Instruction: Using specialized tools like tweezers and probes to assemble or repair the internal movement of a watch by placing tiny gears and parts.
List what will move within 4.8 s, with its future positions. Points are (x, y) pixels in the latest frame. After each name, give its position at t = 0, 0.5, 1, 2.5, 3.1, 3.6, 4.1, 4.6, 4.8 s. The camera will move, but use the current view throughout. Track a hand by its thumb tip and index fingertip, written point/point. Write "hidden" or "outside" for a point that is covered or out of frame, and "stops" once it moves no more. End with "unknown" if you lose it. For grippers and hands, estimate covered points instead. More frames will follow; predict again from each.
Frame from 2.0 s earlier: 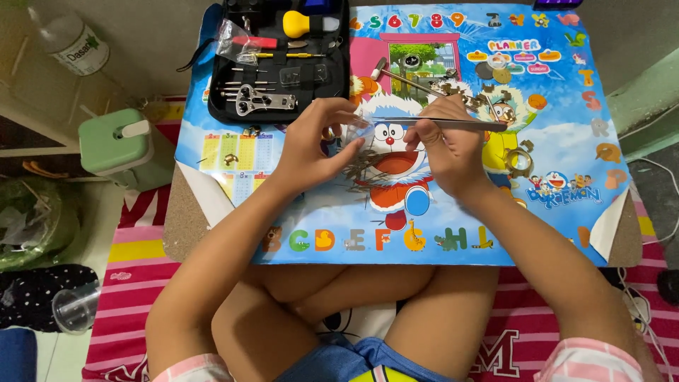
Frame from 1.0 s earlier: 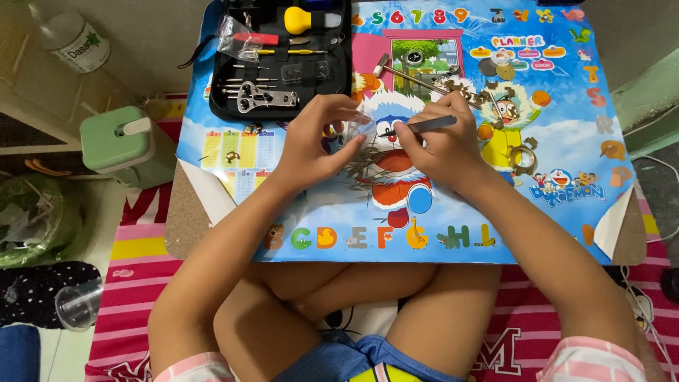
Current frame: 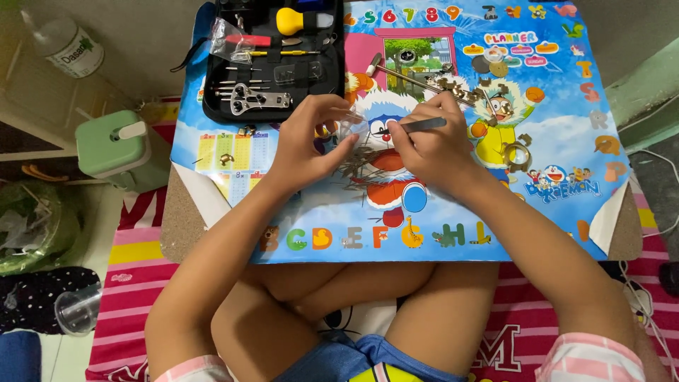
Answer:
metal tweezers: (410, 127) (421, 125) (433, 120) (399, 136) (439, 125) (438, 146) (421, 150) (439, 131) (414, 136)
right hand: (387, 118)/(409, 148) (395, 113)/(410, 147) (408, 107)/(415, 147) (378, 132)/(401, 152) (416, 108)/(419, 146) (412, 135)/(407, 158) (394, 142)/(398, 160) (409, 124)/(419, 154) (382, 138)/(402, 149)

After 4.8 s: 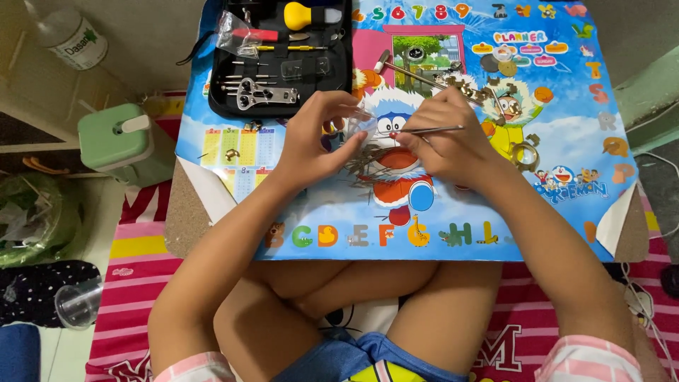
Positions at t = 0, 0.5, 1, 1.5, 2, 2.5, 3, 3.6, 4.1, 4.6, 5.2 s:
metal tweezers: (422, 132) (416, 125) (431, 111) (457, 103) (451, 105) (416, 128) (412, 136) (430, 121) (443, 119) (431, 121) (408, 138)
right hand: (390, 133)/(409, 145) (396, 129)/(411, 150) (408, 113)/(417, 145) (447, 95)/(429, 138) (440, 98)/(426, 143) (399, 129)/(422, 152) (391, 136)/(413, 152) (404, 124)/(420, 150) (423, 113)/(416, 146) (407, 111)/(428, 140) (386, 133)/(409, 153)

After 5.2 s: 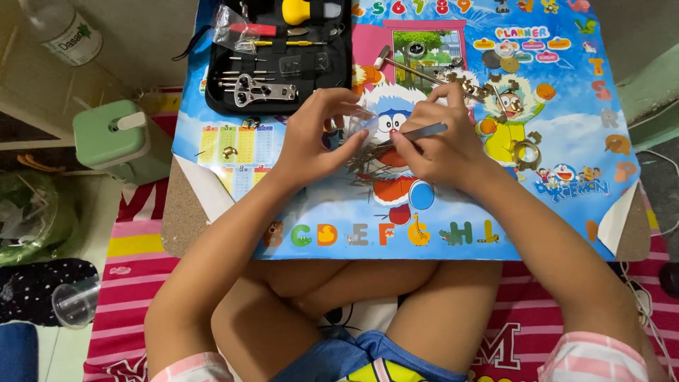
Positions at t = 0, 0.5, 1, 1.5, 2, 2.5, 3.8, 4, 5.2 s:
metal tweezers: (410, 136) (465, 118) (450, 128) (447, 122) (415, 121) (438, 104) (408, 124) (408, 127) (447, 114)
right hand: (387, 130)/(410, 150) (440, 102)/(437, 138) (426, 117)/(420, 150) (420, 109)/(437, 146) (390, 124)/(412, 143) (413, 99)/(422, 135) (387, 125)/(409, 145) (386, 132)/(411, 147) (417, 103)/(431, 136)

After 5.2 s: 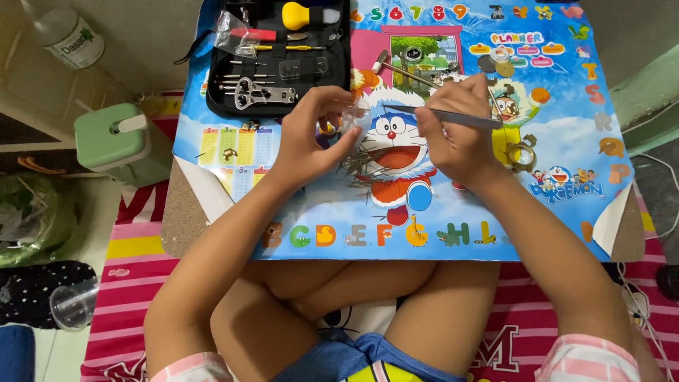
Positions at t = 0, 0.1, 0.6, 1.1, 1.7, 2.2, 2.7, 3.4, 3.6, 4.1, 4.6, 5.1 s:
metal tweezers: (443, 116) (450, 116) (449, 111) (431, 111) (431, 110) (447, 109) (406, 132) (403, 125) (402, 125) (410, 117) (451, 89) (442, 98)
right hand: (414, 105)/(428, 137) (423, 107)/(428, 142) (428, 105)/(416, 124) (421, 102)/(399, 144) (420, 102)/(401, 144) (431, 97)/(414, 143) (386, 128)/(415, 149) (381, 131)/(401, 148) (384, 130)/(405, 148) (387, 122)/(403, 146) (436, 82)/(423, 111) (427, 92)/(410, 121)

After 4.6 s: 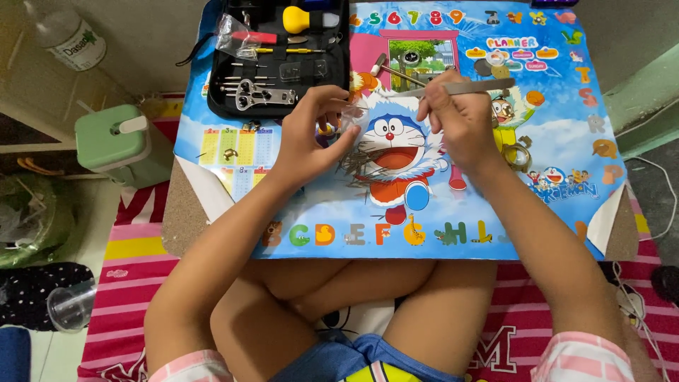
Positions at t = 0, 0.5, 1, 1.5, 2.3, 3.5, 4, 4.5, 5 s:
metal tweezers: (448, 90) (439, 99) (429, 119) (398, 130) (442, 101) (398, 129) (396, 134) (452, 109) (444, 122)
right hand: (433, 83)/(421, 112) (424, 92)/(408, 121) (410, 115)/(419, 148) (377, 134)/(401, 149) (420, 94)/(423, 133) (383, 138)/(385, 137) (380, 139)/(387, 143) (425, 102)/(418, 133) (416, 114)/(421, 153)

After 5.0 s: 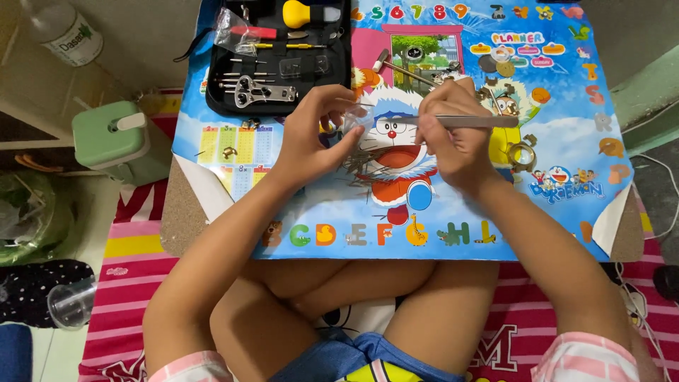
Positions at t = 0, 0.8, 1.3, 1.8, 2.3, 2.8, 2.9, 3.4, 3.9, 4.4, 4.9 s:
metal tweezers: (450, 121) (419, 139) (426, 132) (439, 124) (432, 123) (435, 127) stops
right hand: (420, 112)/(425, 152) (403, 143)/(410, 150) (433, 122)/(445, 118) (441, 127)/(458, 125) (416, 121)/(446, 116) (377, 182)/(379, 150) (380, 178)/(379, 155) (377, 165)/(368, 153) (376, 167)/(363, 157) (389, 163)/(368, 146) (381, 153)/(370, 150)

